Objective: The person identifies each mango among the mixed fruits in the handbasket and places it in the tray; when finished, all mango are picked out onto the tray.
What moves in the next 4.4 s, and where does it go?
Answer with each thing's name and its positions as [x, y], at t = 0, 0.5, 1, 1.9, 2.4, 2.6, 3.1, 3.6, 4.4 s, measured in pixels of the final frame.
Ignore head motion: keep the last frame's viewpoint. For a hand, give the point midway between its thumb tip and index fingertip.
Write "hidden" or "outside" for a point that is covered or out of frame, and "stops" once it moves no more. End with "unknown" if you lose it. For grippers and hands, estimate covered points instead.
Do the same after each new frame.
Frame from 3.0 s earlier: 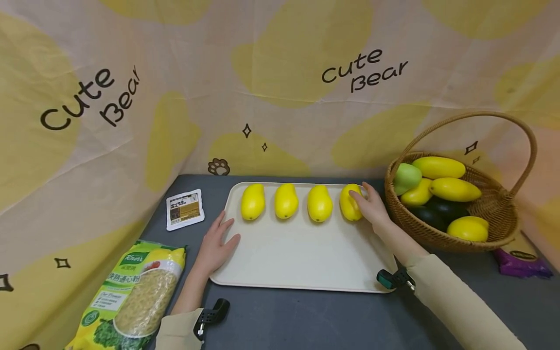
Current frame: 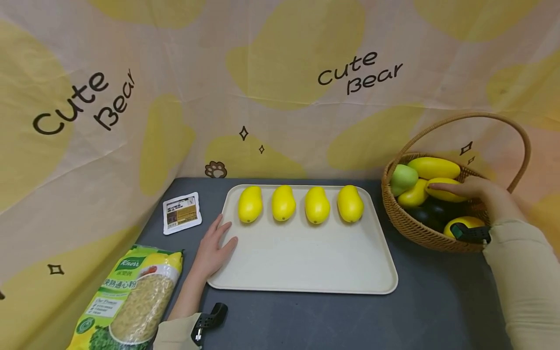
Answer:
large yellow mango: [447, 190] [446, 190] [439, 190] [426, 189] [390, 201] [363, 212] [307, 233] [272, 250] [247, 259]

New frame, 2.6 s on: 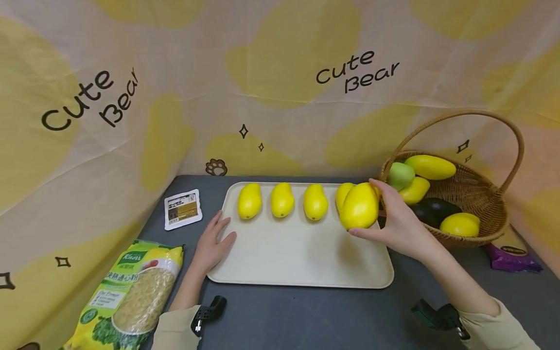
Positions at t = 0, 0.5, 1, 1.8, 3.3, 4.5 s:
large yellow mango: [360, 207] [306, 228] [272, 245] [247, 254] stops
right hand: [358, 205] [303, 227] [267, 243] [241, 252] [243, 249] [346, 223]

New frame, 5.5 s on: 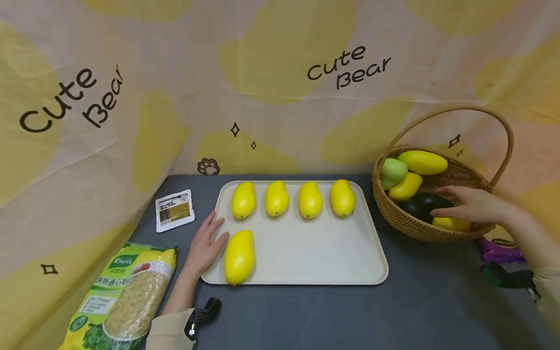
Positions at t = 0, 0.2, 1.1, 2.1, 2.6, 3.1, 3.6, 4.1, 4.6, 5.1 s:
large yellow mango: [452, 222] [452, 222] [445, 214] [397, 194] [352, 213] [323, 232] [301, 246] [285, 255] [280, 257] [279, 257]
right hand: [430, 202] [439, 205] [439, 205] [392, 187] [347, 208] [318, 228] [294, 243] [277, 251] [271, 255] [271, 256]

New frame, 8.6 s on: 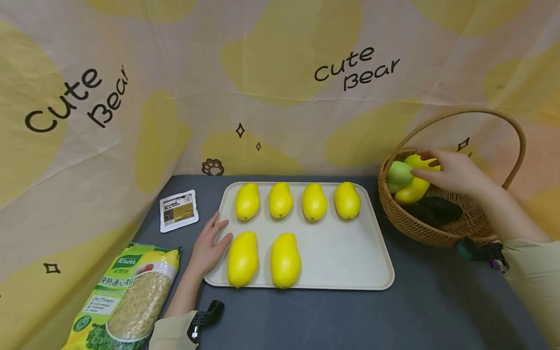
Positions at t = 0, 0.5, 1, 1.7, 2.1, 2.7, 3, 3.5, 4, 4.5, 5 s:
large yellow mango: [424, 165] [429, 166] [429, 168] [429, 174] [430, 176] [436, 173] [433, 179] [422, 187] [384, 211] [351, 236] [335, 252]
right hand: [412, 162] [434, 155] [438, 164] [434, 169] [432, 167] [441, 163] [439, 169] [426, 184] [384, 208] [350, 230] [334, 240]

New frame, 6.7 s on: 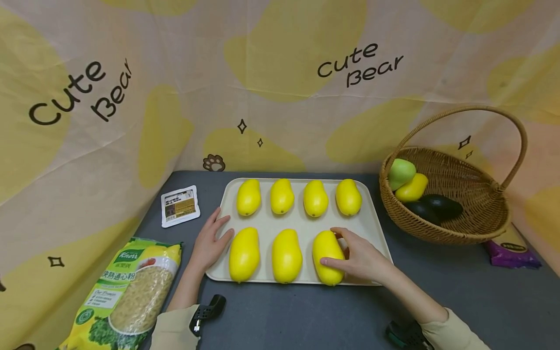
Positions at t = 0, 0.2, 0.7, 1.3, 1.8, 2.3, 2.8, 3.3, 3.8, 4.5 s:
right hand: [323, 246] [324, 245] [332, 238] [356, 229] [392, 201] [414, 171] [422, 175] [411, 185] stops

